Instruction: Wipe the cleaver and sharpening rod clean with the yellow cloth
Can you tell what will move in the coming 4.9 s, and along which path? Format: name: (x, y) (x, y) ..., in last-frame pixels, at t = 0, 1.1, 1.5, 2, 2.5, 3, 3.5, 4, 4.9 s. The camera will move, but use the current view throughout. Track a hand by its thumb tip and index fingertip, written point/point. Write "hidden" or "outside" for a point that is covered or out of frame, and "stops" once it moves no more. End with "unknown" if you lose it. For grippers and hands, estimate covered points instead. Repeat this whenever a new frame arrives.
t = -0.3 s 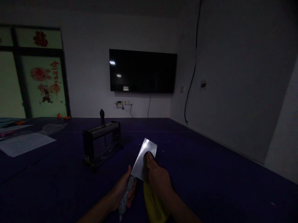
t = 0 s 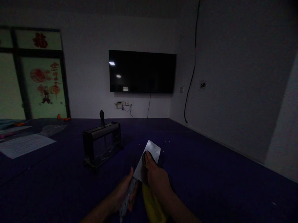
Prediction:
steel cleaver with grey handle: (144, 167) (138, 163) (142, 164) (137, 161) (132, 157) (137, 152) (143, 156) (144, 159) (137, 160)
yellow cloth: (152, 198) (148, 200) (143, 204) (143, 203) (147, 198) (148, 196) (145, 200) (149, 198) (150, 202)
left hand: (133, 168)/(140, 189) (126, 165)/(135, 183) (128, 167)/(136, 190) (124, 165)/(134, 181) (122, 162)/(133, 176) (133, 170)/(131, 171) (136, 177)/(132, 172) (144, 183)/(141, 184) (143, 179)/(142, 186)
right hand: (153, 171)/(145, 156) (152, 178)/(142, 162) (144, 181)/(133, 164) (144, 185)/(131, 168) (152, 180)/(140, 163) (149, 167)/(143, 161) (143, 166)/(143, 172) (147, 162)/(146, 167) (141, 175)/(137, 163)

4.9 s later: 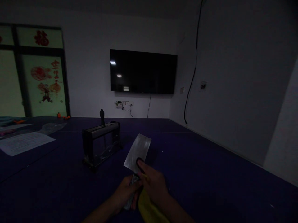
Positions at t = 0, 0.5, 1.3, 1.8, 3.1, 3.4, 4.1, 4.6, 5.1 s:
steel cleaver with grey handle: (136, 160) (136, 160) (142, 164) (143, 165) (143, 166) (142, 165) (142, 165) (143, 165) (145, 165)
yellow cloth: (148, 202) (148, 205) (156, 194) (159, 187) (155, 195) (153, 201) (149, 207) stops
left hand: (142, 179)/(141, 186) (142, 180)/(141, 187) (146, 188)/(142, 191) (147, 192)/(143, 193) (146, 190)/(143, 192) (146, 189)/(143, 191) (146, 187)/(142, 197) (144, 191)/(144, 190) (145, 193)/(143, 191)
right hand: (140, 175)/(136, 163) (137, 185)/(130, 172) (151, 163)/(147, 152) (159, 156)/(158, 146) (150, 163)/(146, 152) (144, 171)/(138, 160) (138, 184)/(130, 173) (135, 182)/(128, 171) (136, 180)/(129, 171)

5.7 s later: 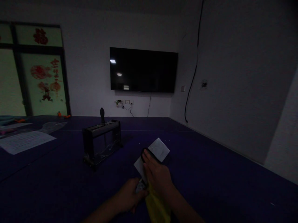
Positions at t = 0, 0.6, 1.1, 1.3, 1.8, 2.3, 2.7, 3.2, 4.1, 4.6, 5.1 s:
steel cleaver with grey handle: (148, 166) (150, 168) (149, 168) (148, 167) (144, 164) (140, 161) (142, 162) (144, 163) (147, 167) stops
yellow cloth: (156, 199) (163, 188) (164, 186) (163, 186) (161, 189) (154, 200) (153, 201) (151, 202) (165, 188) stops
left hand: (147, 193)/(146, 190) (147, 196)/(146, 194) (147, 195)/(145, 193) (147, 193)/(145, 190) (147, 189)/(143, 189) (145, 181)/(141, 187) (147, 182)/(144, 189) (145, 187)/(141, 189) (146, 193)/(145, 191) stops
right hand: (146, 165)/(141, 155) (160, 153)/(157, 144) (162, 153)/(160, 142) (162, 153)/(161, 143) (157, 158)/(153, 148) (143, 177)/(135, 168) (140, 179)/(132, 169) (137, 175)/(131, 165) (159, 154)/(156, 145) (163, 152)/(161, 143) (161, 154)/(159, 143)

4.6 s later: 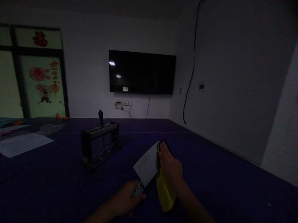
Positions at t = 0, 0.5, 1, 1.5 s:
steel cleaver with grey handle: (147, 170) (147, 169) (143, 167) (142, 166)
yellow cloth: (165, 186) (164, 188) (161, 191) (160, 194)
left hand: (146, 196)/(145, 196) (146, 196)/(145, 193) (144, 192)/(142, 192) (144, 190)/(140, 191)
right hand: (161, 154)/(159, 144) (160, 155)/(158, 145) (153, 159)/(151, 151) (151, 162)/(147, 153)

